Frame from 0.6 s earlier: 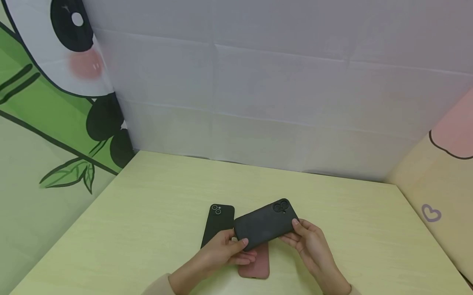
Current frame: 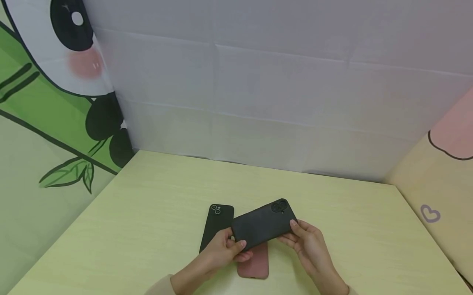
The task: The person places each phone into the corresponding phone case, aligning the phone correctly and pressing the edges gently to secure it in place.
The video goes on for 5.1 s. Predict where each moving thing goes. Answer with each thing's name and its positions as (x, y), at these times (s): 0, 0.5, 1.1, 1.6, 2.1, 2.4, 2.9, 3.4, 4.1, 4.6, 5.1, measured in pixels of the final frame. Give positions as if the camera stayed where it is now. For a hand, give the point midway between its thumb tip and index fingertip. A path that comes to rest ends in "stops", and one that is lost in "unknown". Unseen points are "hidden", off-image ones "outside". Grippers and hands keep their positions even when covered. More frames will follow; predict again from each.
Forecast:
left hand: (240, 240) (238, 240) (243, 240) (240, 240) (235, 239) (234, 238) (233, 237) (230, 230) (229, 229) (230, 235) (228, 226)
right hand: (280, 219) (279, 219) (282, 219) (280, 220) (276, 220) (277, 220) (277, 221) (269, 230) (270, 227) (278, 215) (276, 220)

